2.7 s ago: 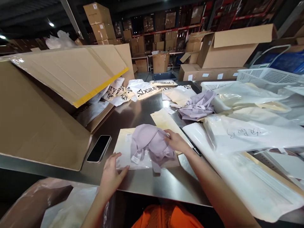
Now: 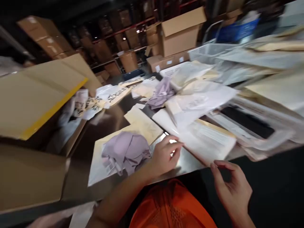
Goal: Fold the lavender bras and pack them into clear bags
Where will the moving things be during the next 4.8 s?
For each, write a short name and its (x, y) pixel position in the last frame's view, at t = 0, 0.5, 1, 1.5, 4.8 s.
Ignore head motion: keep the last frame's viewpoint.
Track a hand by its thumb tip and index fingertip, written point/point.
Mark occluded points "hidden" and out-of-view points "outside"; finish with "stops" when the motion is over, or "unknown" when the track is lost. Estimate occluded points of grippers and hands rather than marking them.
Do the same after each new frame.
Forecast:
lavender bra: (126, 152) (122, 150) (105, 157) (124, 153) (128, 150)
left hand: (179, 149)/(186, 145) (110, 166)/(108, 157) (45, 155)/(52, 149) (85, 177)/(85, 185) (87, 169)/(90, 161)
right hand: (212, 164)/(214, 162) (136, 153)/(137, 137) (139, 120)/(147, 121) (163, 137)/(168, 142) (131, 147)/(134, 132)

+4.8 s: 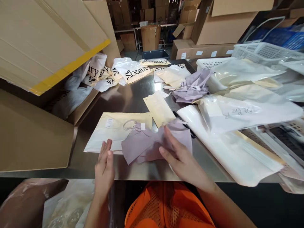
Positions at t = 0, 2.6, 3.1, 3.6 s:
clear bag with cream backing: (119, 131) (127, 152) (132, 154) (137, 141)
lavender bra: (156, 143) (178, 181) (161, 156) (146, 145)
left hand: (109, 151)/(110, 141) (155, 149)/(155, 140) (157, 168)/(162, 149) (132, 154)/(132, 143)
right hand: (171, 145)/(172, 127) (163, 163)/(161, 154) unknown

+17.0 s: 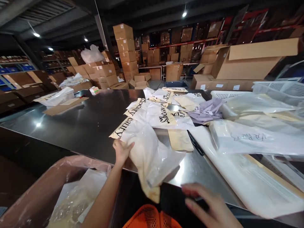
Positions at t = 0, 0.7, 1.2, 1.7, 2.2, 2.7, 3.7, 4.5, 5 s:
clear bag with cream backing: (150, 155) (148, 172) (147, 172) (148, 173) (141, 161) (169, 150) (167, 144) (158, 142) hidden
lavender bra: hidden (151, 169) (154, 171) (158, 175) (150, 162) (174, 150) (172, 155) (158, 152) hidden
left hand: (132, 142)/(120, 135) (160, 127)/(159, 129) (166, 127)/(164, 131) (168, 132)/(165, 137) (150, 113)/(150, 117) (189, 165)/(186, 151) (164, 152)/(163, 155) (148, 135)/(147, 138) unknown
right hand: (189, 190)/(185, 180) (161, 124)/(162, 129) (169, 142)/(171, 150) (169, 134)/(167, 136) (163, 179)/(166, 186) (164, 197)/(160, 195) (188, 149)/(193, 154) (172, 154)/(164, 144) unknown

